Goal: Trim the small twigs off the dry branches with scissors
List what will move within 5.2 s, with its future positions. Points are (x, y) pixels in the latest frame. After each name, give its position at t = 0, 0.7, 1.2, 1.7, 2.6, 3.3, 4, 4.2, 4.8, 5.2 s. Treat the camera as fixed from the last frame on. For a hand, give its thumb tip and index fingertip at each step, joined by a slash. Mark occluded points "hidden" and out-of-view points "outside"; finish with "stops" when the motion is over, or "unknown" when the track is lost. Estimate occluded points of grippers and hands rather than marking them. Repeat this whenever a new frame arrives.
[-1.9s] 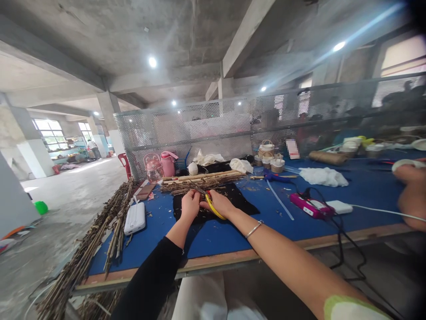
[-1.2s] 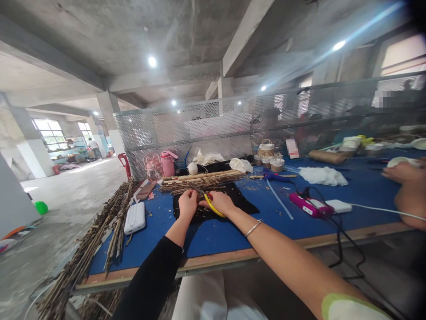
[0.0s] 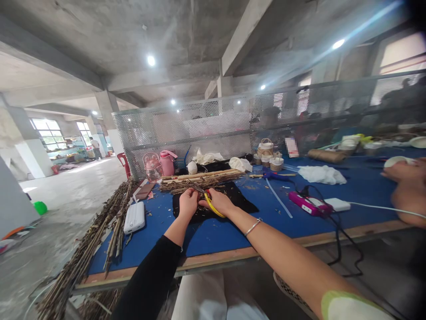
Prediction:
yellow and red handled scissors: (208, 200) (208, 200) (208, 200) (211, 197) (221, 193) (222, 191) (220, 190) (220, 190) (220, 192) (222, 187)
thin dry branch: hidden hidden hidden hidden hidden hidden hidden (188, 181) (192, 179) (203, 183)
left hand: (197, 191)/(200, 193) (194, 190)/(197, 194) (194, 192)/(197, 196) (190, 194)/(187, 193) (191, 196)/(193, 193) (182, 207)/(182, 206) (184, 188)/(187, 188) (182, 185)/(184, 186) (179, 180)/(178, 181) (193, 186)/(195, 188)
right hand: (200, 203)/(208, 196) (200, 203)/(209, 198) (200, 204)/(209, 199) (204, 201)/(213, 194) (213, 190)/(220, 193) (214, 187)/(221, 192) (214, 189)/(221, 193) (214, 188)/(220, 192) (214, 192)/(222, 192) (215, 184)/(221, 189)

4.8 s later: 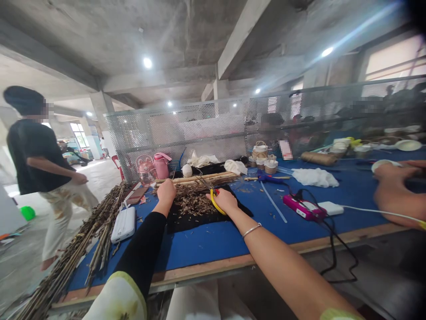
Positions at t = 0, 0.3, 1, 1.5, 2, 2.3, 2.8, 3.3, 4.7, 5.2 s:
yellow and red handled scissors: (214, 196) (216, 191) (222, 190) (222, 191) (222, 191) (222, 191) (221, 190) (222, 191) (208, 198) (206, 199)
thin dry branch: (186, 182) (197, 187) (205, 201) (207, 207) (208, 210) (209, 211) (214, 202) (211, 211) (203, 210) (203, 209)
left hand: (172, 184)/(172, 185) (186, 190)/(188, 192) (206, 213)/(201, 214) (208, 219)/(204, 217) (209, 202)/(207, 210) (209, 203)/(209, 207) (212, 212)/(217, 210) (207, 201)/(208, 201) (203, 198)/(204, 199) (202, 199)/(202, 200)
right hand: (207, 196)/(216, 196) (209, 188)/(215, 193) (212, 185)/(216, 189) (211, 188)/(217, 192) (210, 189)/(214, 189) (210, 189)/(215, 190) (211, 192)/(214, 191) (211, 190)/(214, 190) (197, 201)/(205, 201) (195, 200)/(205, 204)

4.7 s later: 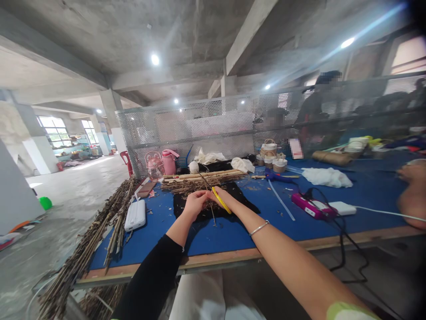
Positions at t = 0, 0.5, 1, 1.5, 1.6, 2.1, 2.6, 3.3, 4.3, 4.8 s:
thin dry branch: (211, 205) (211, 204) (209, 200) (207, 195) stops

